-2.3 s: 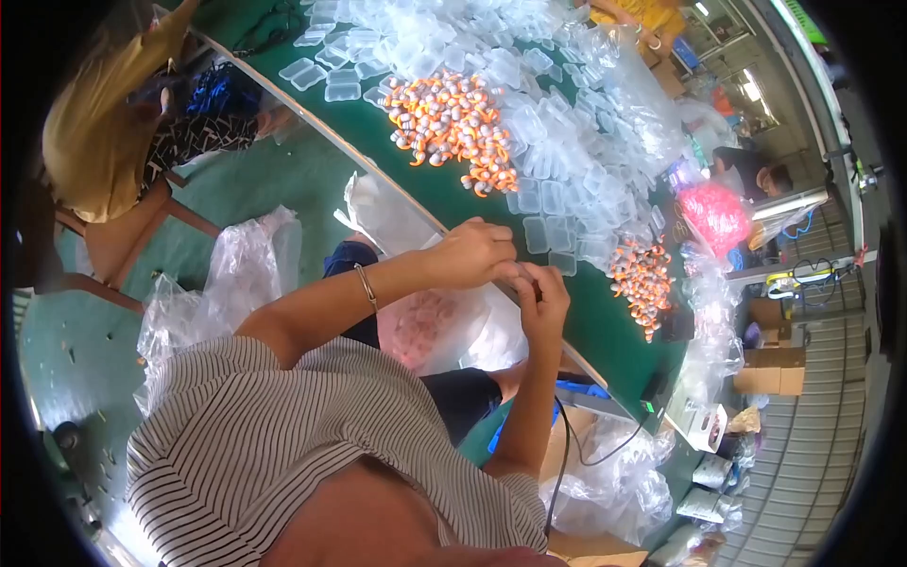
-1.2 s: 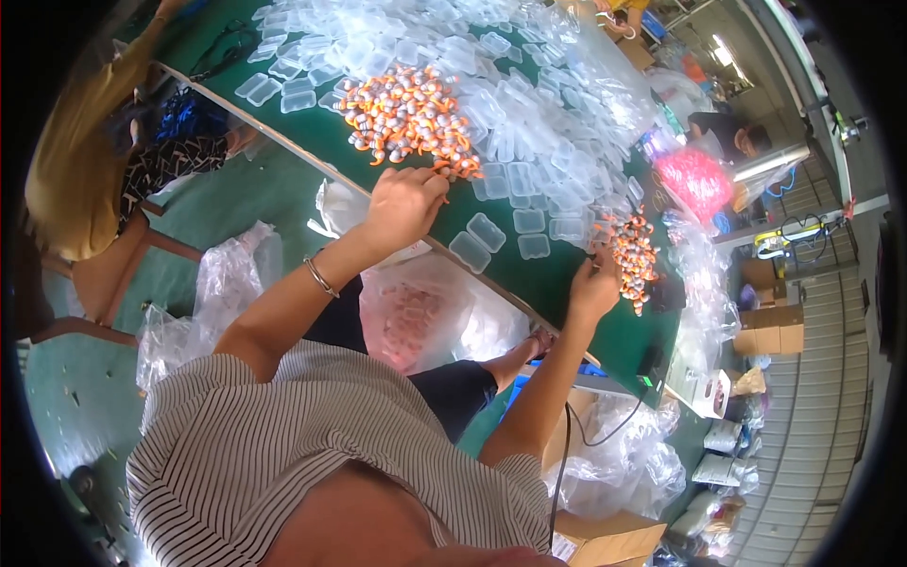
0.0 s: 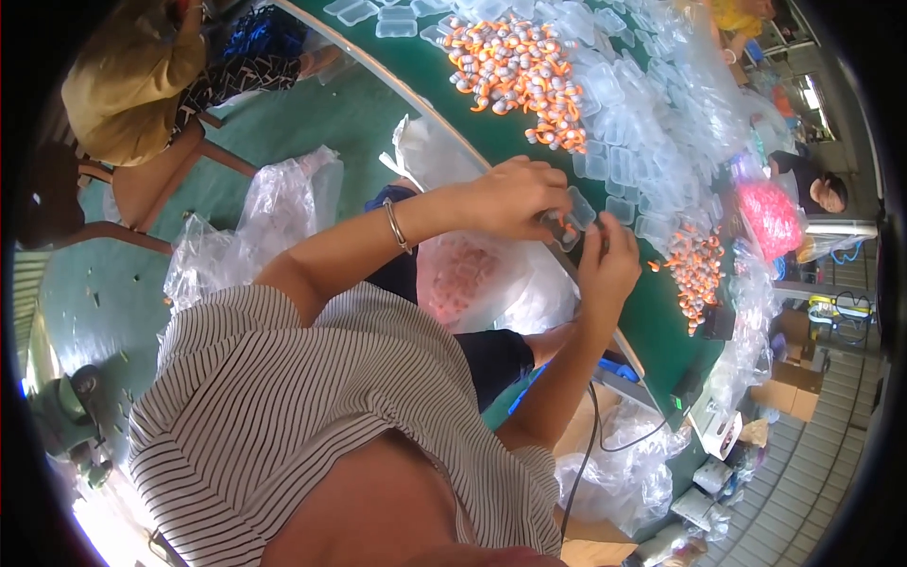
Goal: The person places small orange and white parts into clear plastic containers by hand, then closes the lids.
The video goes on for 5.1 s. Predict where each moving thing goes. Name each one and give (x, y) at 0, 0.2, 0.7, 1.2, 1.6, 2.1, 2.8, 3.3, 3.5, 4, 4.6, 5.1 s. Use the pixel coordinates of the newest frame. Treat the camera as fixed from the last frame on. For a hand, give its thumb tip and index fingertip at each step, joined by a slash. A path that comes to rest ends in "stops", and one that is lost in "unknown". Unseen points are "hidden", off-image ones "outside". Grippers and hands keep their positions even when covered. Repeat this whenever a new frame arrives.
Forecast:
clear plastic container: (571, 220) (576, 218) (575, 244) (468, 298) hidden hidden hidden hidden hidden hidden hidden hidden
clear plastic container: (619, 215) (619, 215) (619, 215) (619, 215) (619, 215) (619, 215) (619, 215) (628, 242) (602, 225) (601, 240) (603, 238) (607, 247)
orange and white part: (597, 230) (576, 234) hidden hidden hidden hidden hidden hidden hidden hidden hidden hidden
orange and white part: hidden hidden hidden hidden hidden hidden hidden (540, 135) (540, 135) (583, 210) (593, 244) hidden
orange and white part: (655, 265) (655, 265) (655, 265) (655, 265) (655, 265) (655, 265) (655, 265) (655, 265) (655, 265) (653, 260) (607, 247) hidden
left hand: (545, 237)/(553, 215) (545, 236)/(571, 211) (561, 251)/(565, 226) (443, 249)/(445, 246) (426, 253)/(420, 247) (440, 225)/(445, 224) (470, 237)/(493, 224) (535, 142)/(539, 132) (535, 137)/(537, 130) (571, 209)/(577, 204) (582, 252)/(598, 229) (578, 259)/(601, 229)
right hand: (583, 227)/(596, 220) (591, 219)/(605, 207) (563, 250)/(579, 230) (461, 302)/(465, 285) (446, 315)/(449, 306) (445, 313)/(448, 306) (607, 255)/(626, 241) (618, 254)/(643, 237) (577, 240)/(586, 222) (648, 263)/(654, 257) (614, 251)/(619, 235) (598, 256)/(613, 238)

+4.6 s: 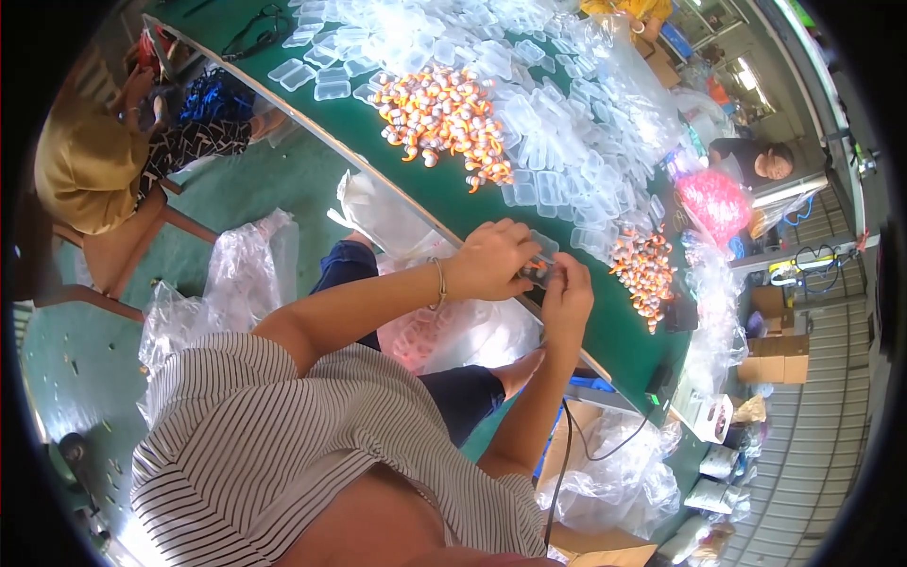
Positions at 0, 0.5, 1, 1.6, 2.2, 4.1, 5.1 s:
clear plastic container: (540, 259) (545, 267) (522, 280) hidden hidden hidden hidden
clear plastic container: hidden hidden (552, 192) (544, 242) (526, 256) hidden hidden
clear plastic container: hidden hidden hidden hidden hidden (520, 206) (532, 267)
orange and white part: hidden hidden hidden (487, 172) (515, 244) hidden hidden
left hand: (524, 277)/(535, 252) (521, 283)/(538, 251) (510, 277)/(499, 270) (475, 187)/(483, 180) (515, 247)/(516, 243) (496, 220)/(506, 196) (506, 242)/(516, 233)
right hand: (555, 269)/(557, 253) (541, 278)/(552, 257) (545, 234)/(548, 220) (551, 257)/(554, 237) (615, 268)/(617, 269) (509, 232)/(520, 214) (520, 269)/(532, 250)

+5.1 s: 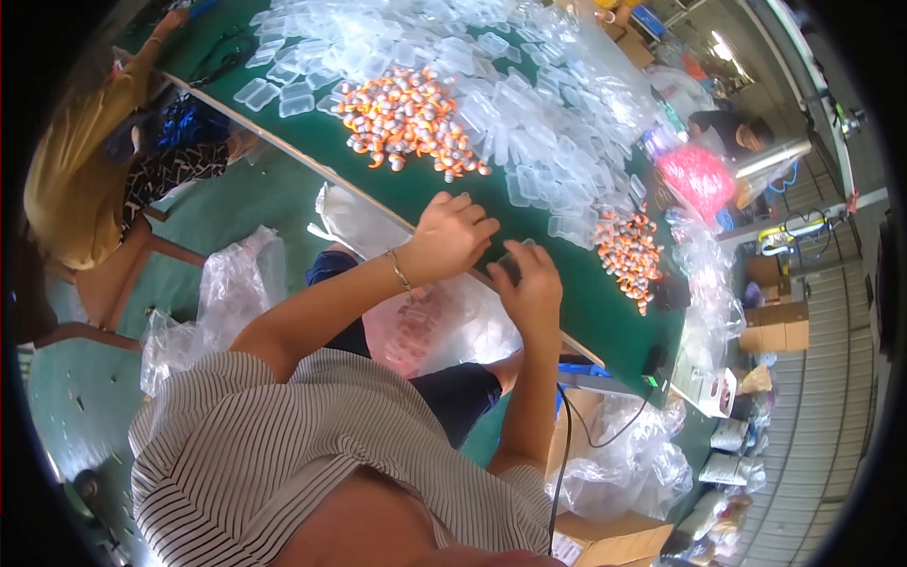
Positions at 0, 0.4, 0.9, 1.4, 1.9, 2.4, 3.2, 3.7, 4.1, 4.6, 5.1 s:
clear plastic container: (510, 262) (528, 268) (528, 268) (526, 267) (532, 271) (497, 266) hidden hidden hidden hidden hidden
orange and white part: hidden (486, 233) (511, 266) (518, 267) hidden hidden hidden hidden hidden hidden hidden
orange and white part: hidden hidden (613, 270) (532, 267) hidden hidden hidden hidden hidden hidden hidden
orange and white part: hidden hidden (463, 214) (463, 214) (463, 214) (463, 214) (478, 227) (487, 234) (506, 260) (507, 263) hidden
orange and white part: hidden hidden hidden hidden hidden hidden hidden (596, 266) (516, 262) (519, 265) hidden
left hand: (484, 239)/(493, 228) (480, 233)/(486, 226) (514, 271)/(516, 268) (512, 272)/(520, 253) (511, 283)/(530, 249) (501, 270)/(485, 258) (473, 235)/(475, 228) (481, 240)/(482, 232) (502, 259)/(503, 251) (499, 280)/(503, 254) (499, 284)/(515, 261)
right hand: (501, 265)/(510, 245) (606, 249)/(614, 250) (605, 273)/(610, 270) (535, 274)/(537, 259) (530, 285)/(542, 265) (507, 267)/(510, 252) (583, 261)/(589, 257) (598, 269)/(604, 267) (522, 266)/(525, 263) (541, 249)/(545, 237) (529, 254)/(541, 245)

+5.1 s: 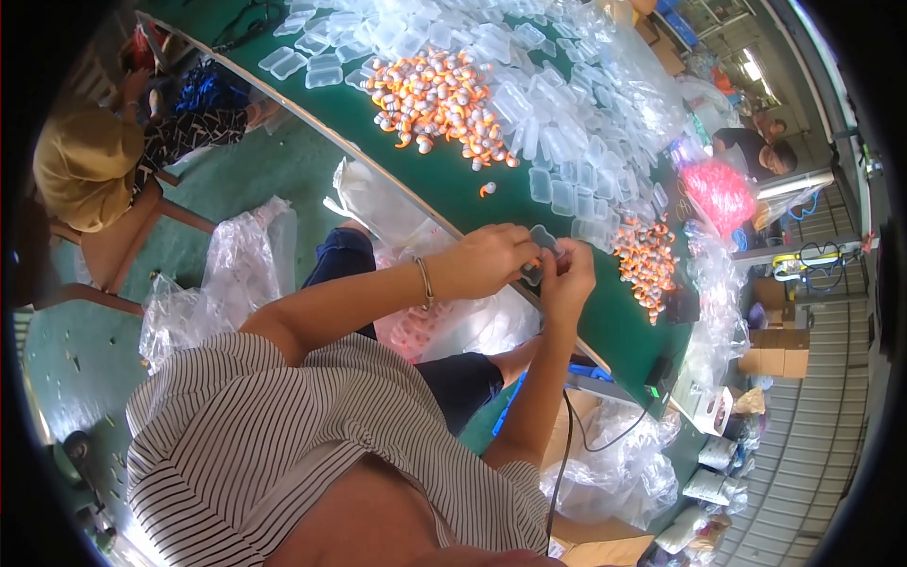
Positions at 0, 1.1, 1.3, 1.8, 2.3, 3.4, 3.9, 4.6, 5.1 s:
clear plastic container: (540, 252) (524, 266) (487, 296) hidden hidden hidden hidden hidden hidden
clear plastic container: hidden (566, 199) (570, 208) (527, 241) (527, 241) (527, 255) (511, 269) hidden hidden
clear plastic container: hidden hidden hidden (549, 187) (549, 187) (549, 187) (549, 187) (530, 203) (518, 240)
orange and white part: (488, 189) (488, 189) (488, 189) (498, 210) (502, 219) hidden hidden hidden hidden
left hand: (514, 277)/(532, 256) (515, 266)/(508, 253) (498, 293)/(498, 274) (499, 211)/(493, 204) (498, 217)/(504, 212) (512, 258)/(526, 237) (501, 270)/(491, 257) (486, 178)/(492, 164) (473, 168)/(478, 155)
right hand: (546, 250)/(559, 242) (532, 251)/(535, 240) (562, 215)/(569, 208) (606, 260)/(605, 248) (624, 266)/(627, 264) (524, 264)/(538, 249) (536, 216)/(543, 202) (526, 213)/(546, 198) (616, 246)/(617, 249)

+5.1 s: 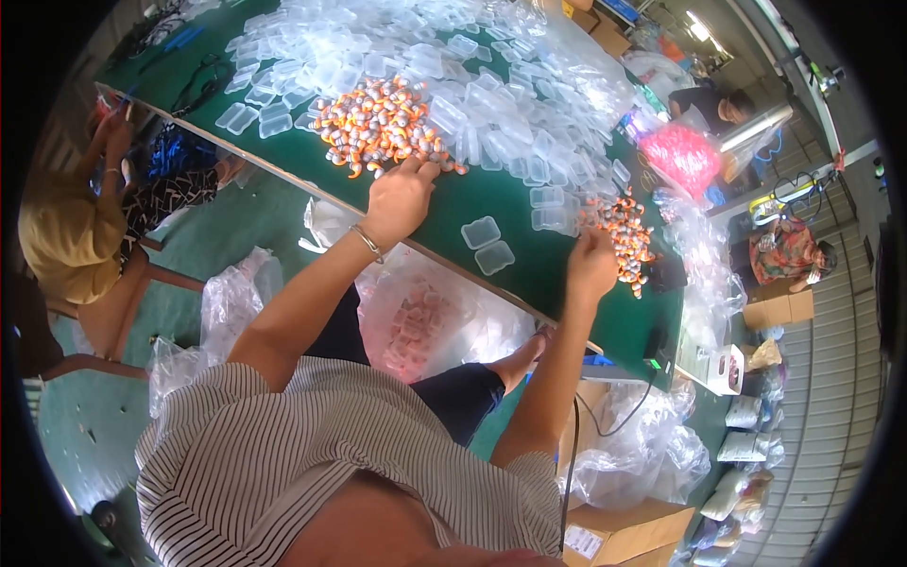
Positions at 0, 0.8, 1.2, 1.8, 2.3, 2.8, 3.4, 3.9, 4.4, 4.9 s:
clear plastic container: (488, 245) (498, 238) (499, 244) (505, 253) (503, 265) hidden hidden hidden hidden hidden
clear plastic container: hidden hidden hidden (544, 204) (544, 204) (544, 204) (544, 204) (544, 204) (544, 204) (510, 202)
orange and white part: (429, 166) (475, 223) (499, 254) (497, 256) hidden hidden hidden hidden hidden hidden
left hand: (431, 185)/(434, 171) (498, 263)/(495, 255) (491, 278)/(494, 245) (486, 267)/(495, 234) (488, 264)/(479, 257) (483, 250)/(479, 237) (481, 260)/(480, 247) (484, 253)/(485, 239) (504, 238)/(513, 204) (492, 226)/(503, 205)
right hand: (586, 232)/(588, 234) (516, 259)/(514, 251) (510, 227)/(507, 212) (499, 265)/(505, 241) (494, 272)/(495, 256) (631, 205)/(646, 203) (624, 206)/(627, 204) (597, 206)/(596, 204) (576, 202)/(580, 206) (564, 206)/(567, 205)

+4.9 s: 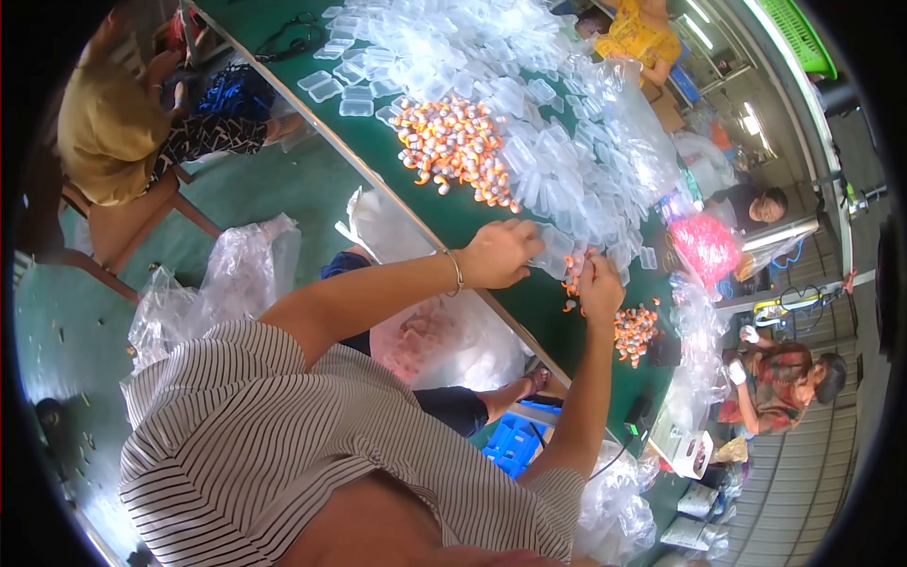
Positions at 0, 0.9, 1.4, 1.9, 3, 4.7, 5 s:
clear plastic container: (547, 247) (491, 242) (491, 242) (491, 242) (491, 242) (497, 232) (499, 236)
orange and white part: hidden hidden hidden (472, 196) (485, 252) hidden (489, 250)
orange and white part: hidden hidden hidden (592, 264) (502, 261) hidden hidden
left hand: (522, 263)/(538, 247) (487, 220)/(500, 210) (486, 210)/(499, 202) (452, 223)/(463, 218) (486, 257)/(477, 250) (488, 244)/(483, 230) (476, 253)/(484, 233)
right hand: (588, 262)/(591, 261) (504, 268)/(511, 253) (522, 278)/(530, 269) (573, 274)/(582, 264) (501, 267)/(508, 259) (508, 249)/(515, 246) (516, 244)/(528, 236)

